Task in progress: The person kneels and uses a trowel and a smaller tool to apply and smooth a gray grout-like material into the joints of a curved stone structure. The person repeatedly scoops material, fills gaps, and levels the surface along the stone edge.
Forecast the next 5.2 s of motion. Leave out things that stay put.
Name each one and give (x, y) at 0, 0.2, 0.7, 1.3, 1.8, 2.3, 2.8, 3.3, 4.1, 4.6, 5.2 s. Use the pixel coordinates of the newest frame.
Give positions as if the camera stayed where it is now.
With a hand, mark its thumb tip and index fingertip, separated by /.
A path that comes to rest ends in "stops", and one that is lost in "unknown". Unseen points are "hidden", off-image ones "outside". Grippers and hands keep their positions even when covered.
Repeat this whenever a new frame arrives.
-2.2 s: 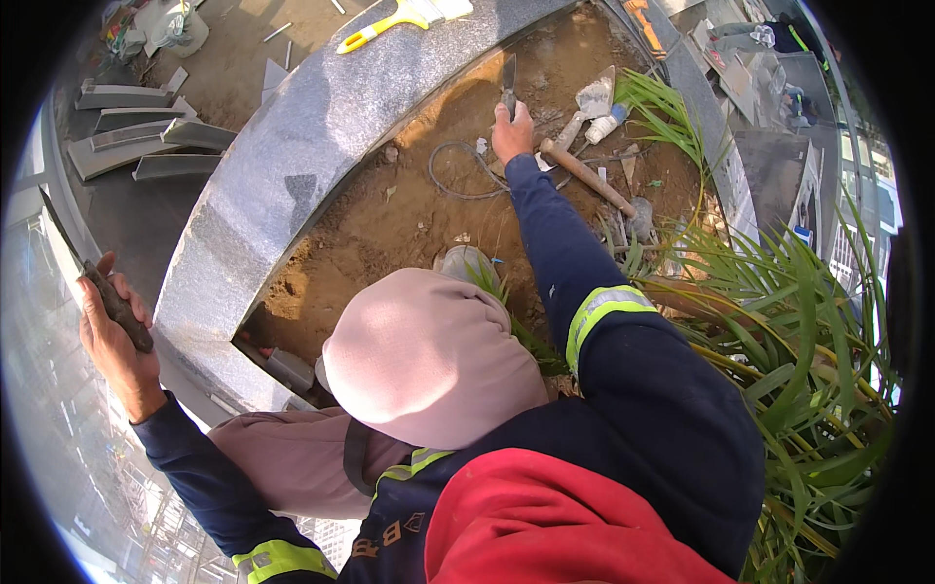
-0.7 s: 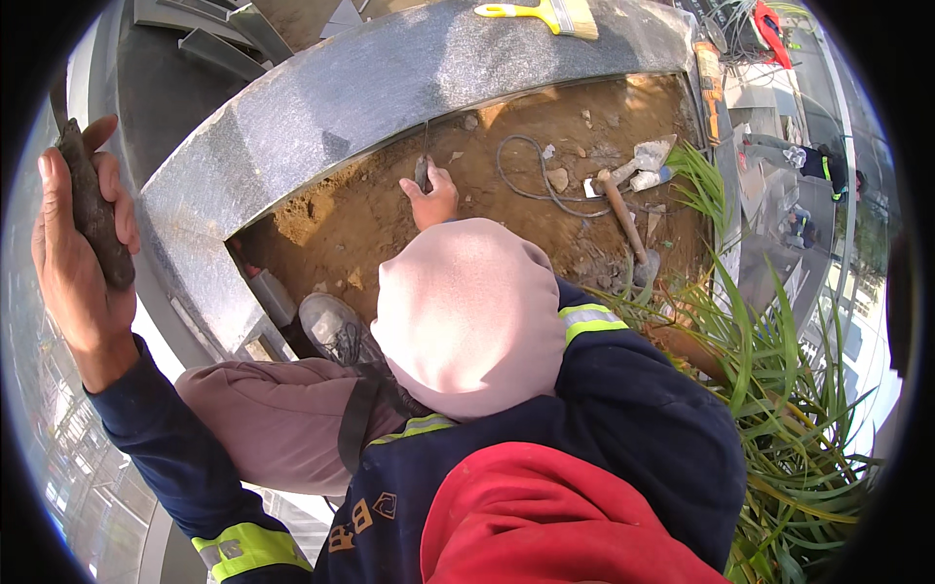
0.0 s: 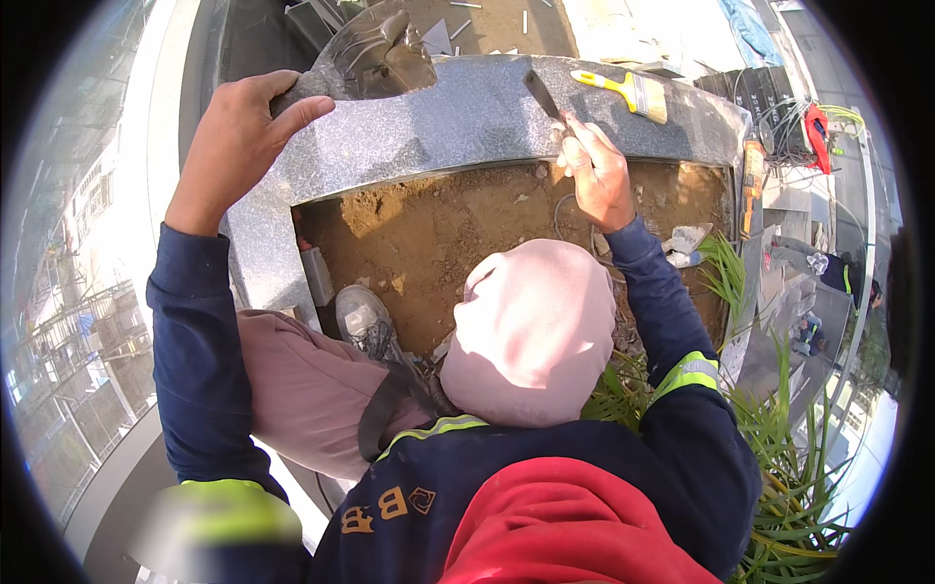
wide metal trowel: (351, 70) (356, 83) (371, 83) hidden hidden hidden hidden hidden hidden hidden (323, 81)
small putty knife: (554, 111) (530, 76) (503, 101) (422, 172) (386, 144) (414, 139) (441, 148) (462, 146) (510, 107) (386, 217) (437, 196)
left hand: (329, 100)/(294, 87) (334, 117)/(305, 96) (348, 116)/(324, 87) (318, 72)/(297, 78) (333, 71)/(292, 77) (351, 66)/(308, 72) (366, 74)/(331, 74) (368, 72)/(341, 62) (357, 69)/(329, 64) (339, 87)/(311, 94) (343, 91)/(327, 74)
right hand: (558, 149)/(556, 120) (563, 111)/(556, 71) (535, 130)/(525, 99) (443, 161)/(425, 151) (400, 130)/(385, 134) (432, 122)/(416, 131) (459, 136)/(437, 133) (483, 138)/(461, 133) (514, 122)/(499, 105) (386, 238)/(392, 225) (439, 210)/(438, 203)

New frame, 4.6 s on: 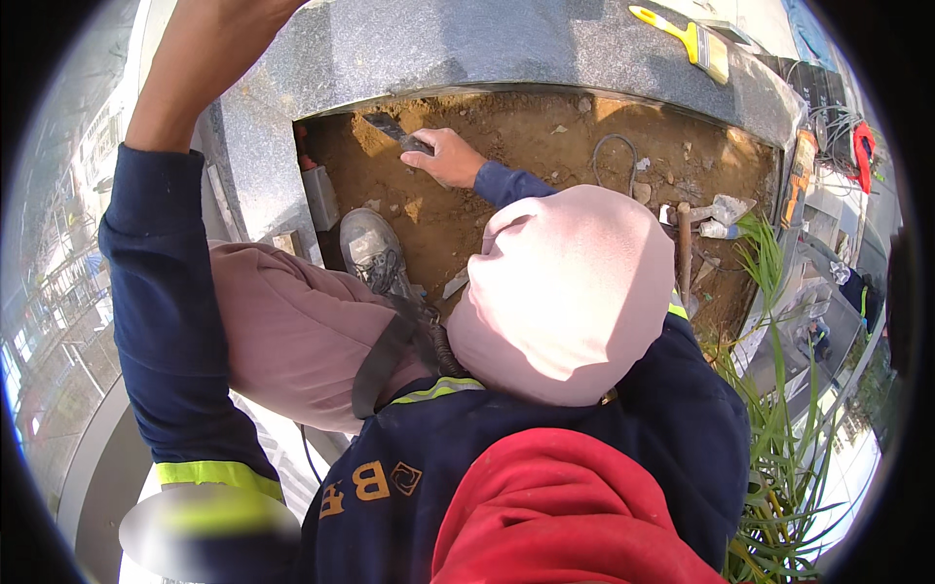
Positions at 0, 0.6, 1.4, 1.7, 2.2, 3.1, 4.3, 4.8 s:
small putty knife: (400, 136) (461, 117) (535, 108) (509, 102) (523, 101) (502, 125) (525, 60) (600, 67)
right hand: (399, 158)/(407, 145) (463, 131)/(461, 125) (539, 117)/(539, 103) (521, 111)/(519, 96) (536, 113)/(534, 98) (529, 136)/(520, 111) (550, 58)/(533, 45) (610, 66)/(602, 51)

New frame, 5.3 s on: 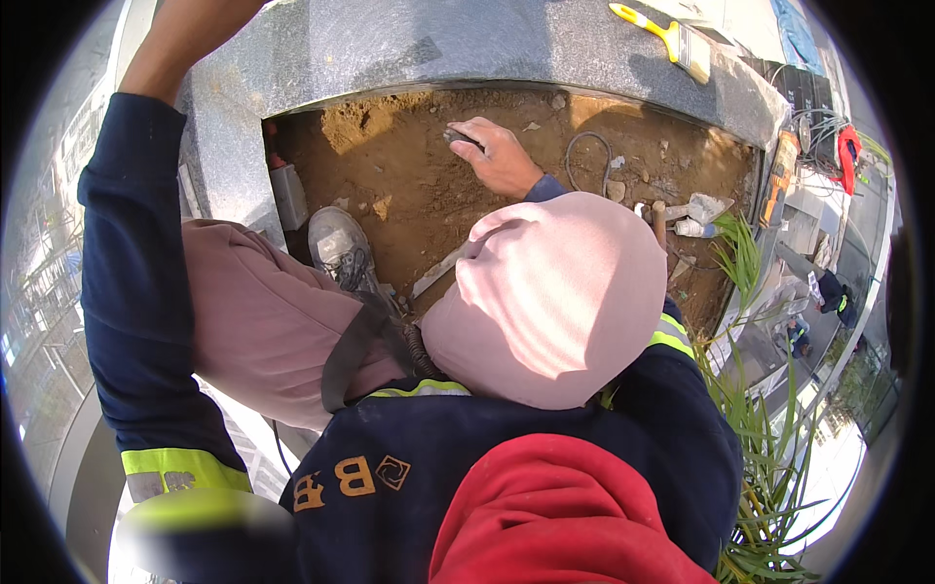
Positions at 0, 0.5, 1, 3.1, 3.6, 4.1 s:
small putty knife: (451, 134) (472, 111) (525, 106) (453, 44) (506, 47) (567, 51)
right hand: (453, 141)/(450, 124) (469, 119)/(471, 108) (529, 116)/(532, 105) (472, 34)/(466, 33) (526, 41)/(521, 35) (576, 45)/(558, 31)

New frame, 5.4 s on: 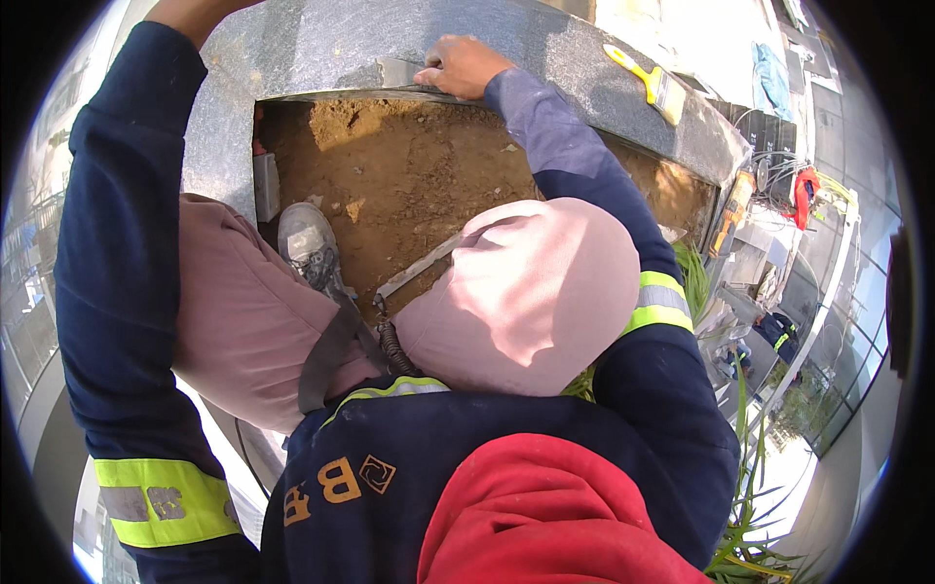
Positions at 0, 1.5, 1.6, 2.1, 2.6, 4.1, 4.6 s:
small putty knife: (413, 73) (612, 41) (611, 24) (609, 36) outside (467, 126) (393, 128)
left hand: outside (465, 3)/outside outside outside outside/(552, 21) outside outside
right hand: (410, 78)/(425, 70) (595, 65)/(619, 34) (591, 47)/(621, 15) (606, 60)/(625, 32) outside (450, 127)/(450, 123) (377, 131)/(377, 131)

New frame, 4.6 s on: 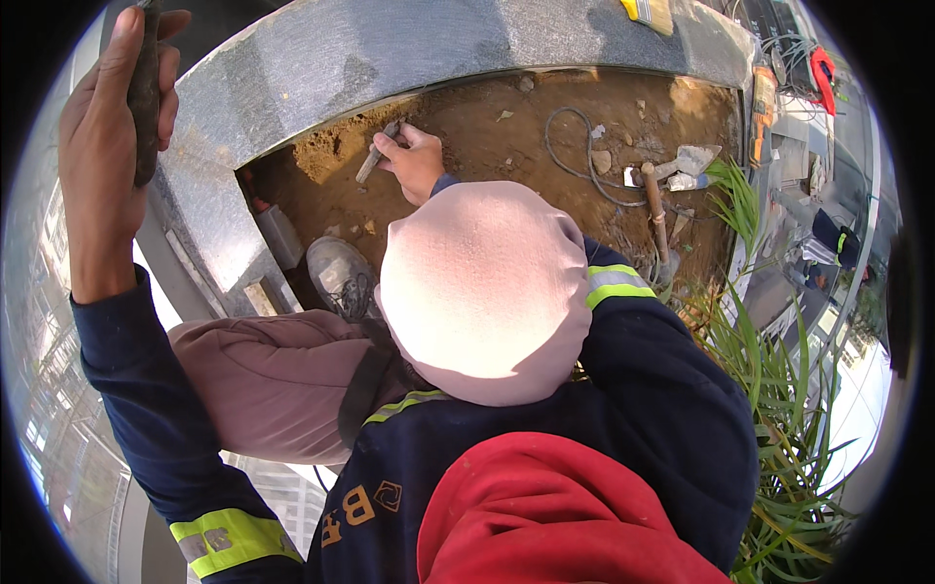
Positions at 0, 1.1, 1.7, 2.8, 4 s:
wide metal trowel: (146, 61) (174, 88) (210, 73) hidden hidden
small putty knife: (392, 131) (495, 52) (524, 101) (459, 37) (457, 30)
right hand: (377, 140)/(377, 139) (504, 45)/(513, 52) (541, 124)/(534, 94) (463, 32)/(461, 20) (456, 24)/(446, 14)

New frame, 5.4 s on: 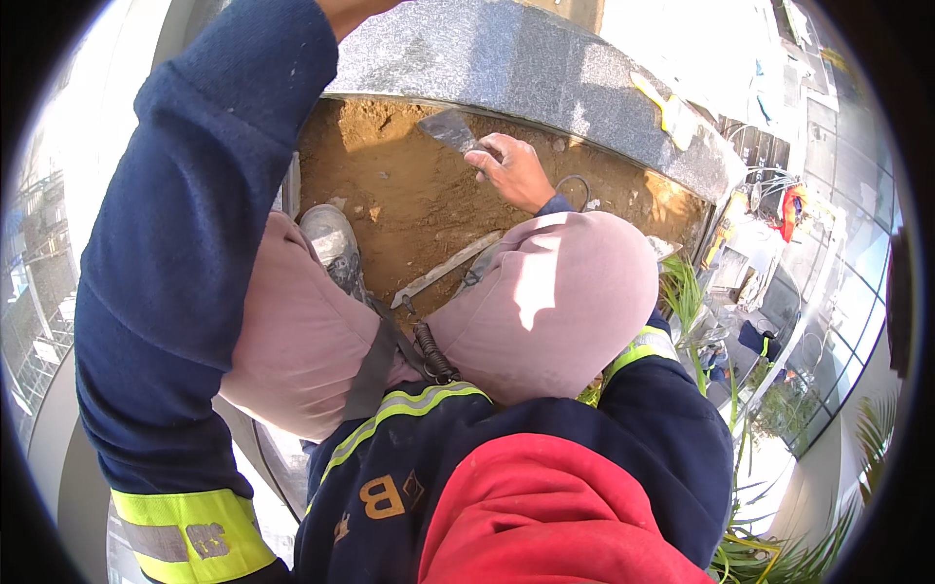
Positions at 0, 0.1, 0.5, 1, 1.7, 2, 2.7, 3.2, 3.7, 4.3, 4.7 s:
wide metal trowel: hidden hidden hidden outside outside outside outside hidden hidden (248, 36) (266, 26)
small putty knife: (465, 140) (444, 143) (448, 129) (543, 149) (545, 173) (524, 150) (428, 162) (594, 113) (620, 148) (570, 148) (586, 76)
left hand: outside outside outside outside outside outside outside outside outside (240, 66)/(235, 100) (254, 56)/(247, 85)
right hand: (467, 150)/(476, 146) (445, 156)/(457, 144) (448, 143)/(462, 135) (541, 159)/(553, 152) (542, 176)/(526, 171) (519, 149)/(503, 146) (429, 178)/(430, 169) (592, 120)/(588, 100) (637, 155)/(621, 154) (578, 153)/(574, 160) (588, 83)/(589, 94)

